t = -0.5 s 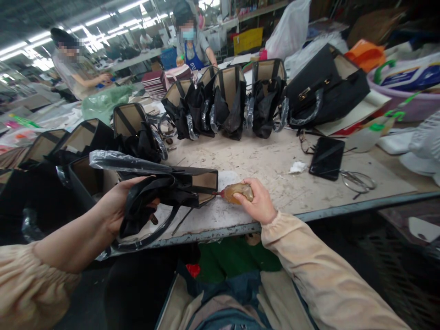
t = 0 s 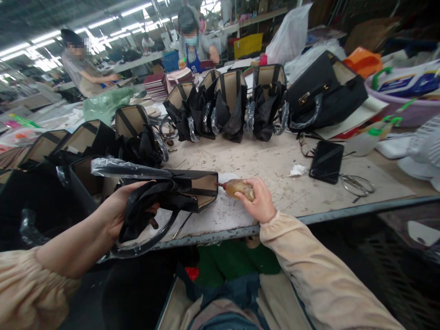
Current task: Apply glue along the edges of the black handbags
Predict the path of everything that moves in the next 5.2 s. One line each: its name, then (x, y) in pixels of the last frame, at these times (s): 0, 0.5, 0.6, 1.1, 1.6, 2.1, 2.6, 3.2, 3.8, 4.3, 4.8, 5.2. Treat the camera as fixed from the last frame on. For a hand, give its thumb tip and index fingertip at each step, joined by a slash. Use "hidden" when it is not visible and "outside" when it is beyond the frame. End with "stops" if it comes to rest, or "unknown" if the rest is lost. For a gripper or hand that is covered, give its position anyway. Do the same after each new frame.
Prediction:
black handbag with wrapped handles: (165, 196) (166, 195) (166, 195) (167, 195) (165, 195) (164, 196) (155, 215) (151, 239) (156, 254) (157, 247) (175, 225) (159, 229)
amber glue bottle with red nozzle: (237, 189) (240, 183) (240, 186) (240, 183) (240, 184) (255, 180) (266, 167) (260, 182) (262, 189) stops
right hand: (236, 193)/(242, 184) (239, 187)/(245, 178) (239, 189)/(245, 180) (240, 185)/(247, 176) (240, 185)/(247, 175) (263, 173)/(250, 176) (265, 177)/(261, 175) (251, 191)/(263, 182) (177, 274)/(138, 249) (166, 218)/(155, 206) (179, 206)/(171, 186) (168, 237)/(170, 215)

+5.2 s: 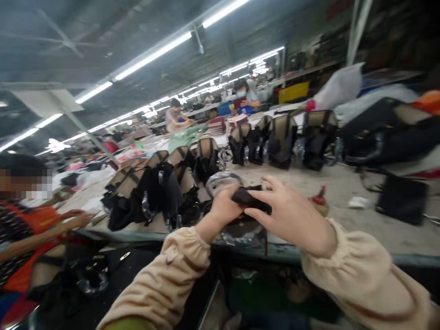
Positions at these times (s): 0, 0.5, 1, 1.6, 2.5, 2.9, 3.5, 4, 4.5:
black handbag with wrapped handles: (239, 209) (235, 200) (234, 204) (235, 203) (238, 201) (238, 201) (238, 202) (239, 201) (242, 200)
amber glue bottle with red nozzle: (320, 204) (320, 204) (314, 201) (303, 206) (300, 202) stops
left hand: (250, 203)/(249, 193) (232, 184)/(228, 178) (230, 183)/(231, 178) (229, 183)/(230, 179) (232, 182)/(233, 180) (233, 182)/(233, 179) (233, 182)/(233, 179) (235, 181)/(234, 179) (240, 181)/(238, 177)
right hand: (254, 208)/(251, 198) (311, 213)/(335, 199) (307, 209)/(320, 190) (310, 215)/(301, 205) (305, 210)/(296, 201) stops

